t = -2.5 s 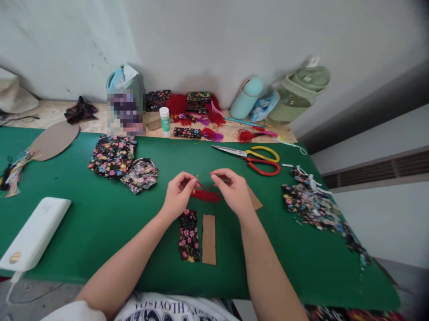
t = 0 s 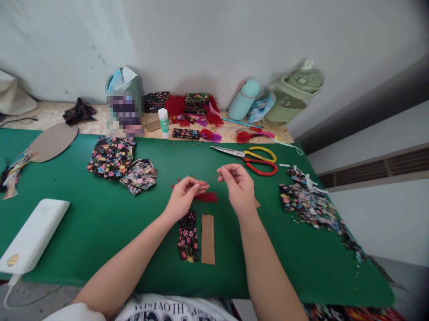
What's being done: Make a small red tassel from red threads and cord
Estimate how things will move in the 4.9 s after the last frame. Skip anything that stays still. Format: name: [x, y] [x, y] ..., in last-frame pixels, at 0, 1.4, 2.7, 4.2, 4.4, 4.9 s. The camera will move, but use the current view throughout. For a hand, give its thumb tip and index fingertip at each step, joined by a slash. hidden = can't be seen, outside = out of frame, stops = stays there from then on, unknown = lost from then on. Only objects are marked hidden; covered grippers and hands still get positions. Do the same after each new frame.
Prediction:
thin red cord: [213, 181] [200, 184] [200, 184] [200, 184] [200, 183] [195, 180]
left hand: [203, 182]/[200, 187] [199, 181]/[199, 184] [197, 185]/[202, 188] [198, 181]/[199, 185] [200, 180]/[198, 184] [195, 177]/[196, 178]
right hand: [222, 168]/[224, 171] [200, 187]/[204, 181] [201, 180]/[202, 184] [201, 188]/[201, 187] [202, 185]/[202, 187] [201, 183]/[204, 186]

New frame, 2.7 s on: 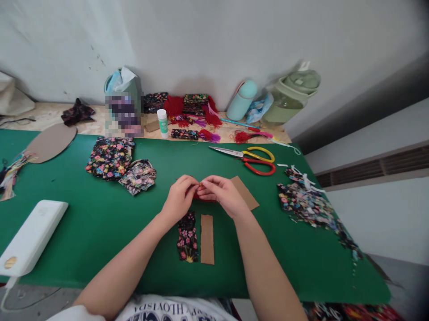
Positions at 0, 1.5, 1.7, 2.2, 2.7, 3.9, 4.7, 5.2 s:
thin red cord: [199, 185] [199, 184] [199, 183] [194, 180] [191, 180] stops
left hand: [196, 185]/[201, 188] [197, 181]/[198, 186] [199, 180]/[197, 184] [194, 177]/[195, 179] [191, 176]/[190, 177] stops

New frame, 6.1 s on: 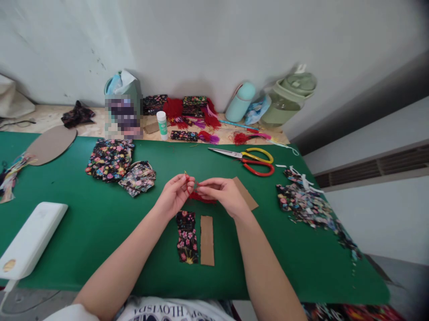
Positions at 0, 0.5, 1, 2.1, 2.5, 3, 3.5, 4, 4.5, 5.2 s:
thin red cord: [190, 182] [190, 181] [190, 181] [186, 182] [193, 181] [197, 182] [198, 183] [198, 183] [199, 184] [201, 180]
left hand: [188, 176]/[187, 177] [189, 176]/[186, 177] [187, 173]/[185, 177] [186, 172]/[181, 177] [194, 177]/[189, 182] [201, 182]/[197, 188] [200, 186]/[198, 187] [198, 183]/[197, 187] [195, 179]/[191, 183] [198, 182]/[195, 185]
right hand: [199, 190]/[199, 185] [198, 189]/[200, 190] [196, 188]/[200, 192] [191, 195]/[193, 200] [197, 186]/[194, 183] [198, 181]/[197, 185] [199, 181]/[199, 186] [201, 180]/[199, 182] [208, 184]/[206, 184] [206, 180]/[202, 182]

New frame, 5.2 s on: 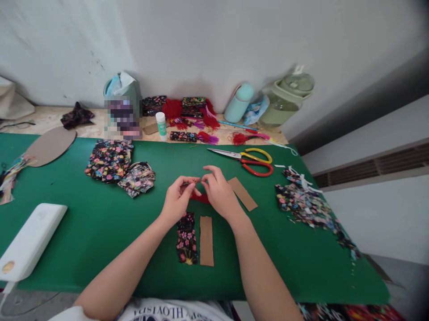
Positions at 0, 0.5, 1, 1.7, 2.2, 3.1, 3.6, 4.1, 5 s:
thin red cord: [200, 181] [200, 183] [197, 182] [204, 181] [211, 178] [211, 183] [205, 187] [211, 188] [206, 187]
left hand: [197, 183]/[194, 185] [197, 182]/[196, 185] [199, 182]/[195, 185] [196, 184]/[193, 187] [192, 182]/[190, 185] [202, 186]/[200, 190] [207, 192]/[204, 195] [208, 194]/[205, 196] [201, 188]/[198, 191]
right hand: [205, 181]/[201, 183] [206, 178]/[203, 181] [200, 182]/[199, 184] [215, 171]/[215, 176] [237, 168]/[236, 171] [222, 171]/[222, 173] [209, 177]/[209, 179] [222, 171]/[222, 173] [208, 183]/[210, 184]

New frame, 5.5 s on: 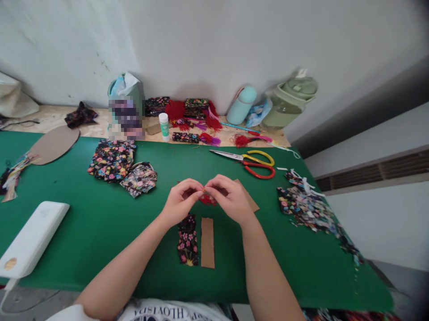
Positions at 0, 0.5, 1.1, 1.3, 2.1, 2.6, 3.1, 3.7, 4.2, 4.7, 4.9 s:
right hand: [206, 186]/[206, 192] [209, 183]/[210, 189] [211, 182]/[209, 185] [210, 181]/[207, 184] [203, 188]/[209, 183] [200, 189]/[208, 185] [198, 192]/[205, 186] [201, 186]/[202, 188] [198, 189]/[203, 192] [200, 187]/[203, 190] [202, 186]/[203, 189]

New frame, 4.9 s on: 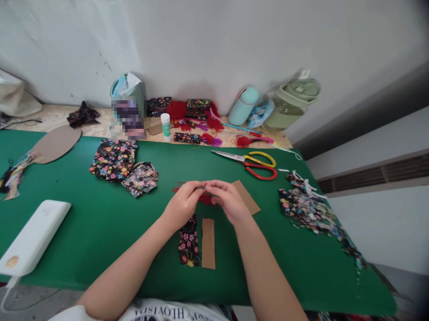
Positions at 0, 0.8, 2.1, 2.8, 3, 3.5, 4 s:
left hand: [202, 193]/[208, 191] [208, 188]/[202, 192] [210, 191]/[203, 196] [202, 185]/[199, 188] [200, 184]/[198, 187] [199, 183]/[196, 185] [199, 183]/[199, 184]
right hand: [204, 187]/[205, 190] [206, 183]/[205, 185] [206, 185]/[210, 182] [204, 183]/[210, 181] [203, 183]/[208, 181] [202, 184]/[207, 182] [200, 184]/[205, 183]

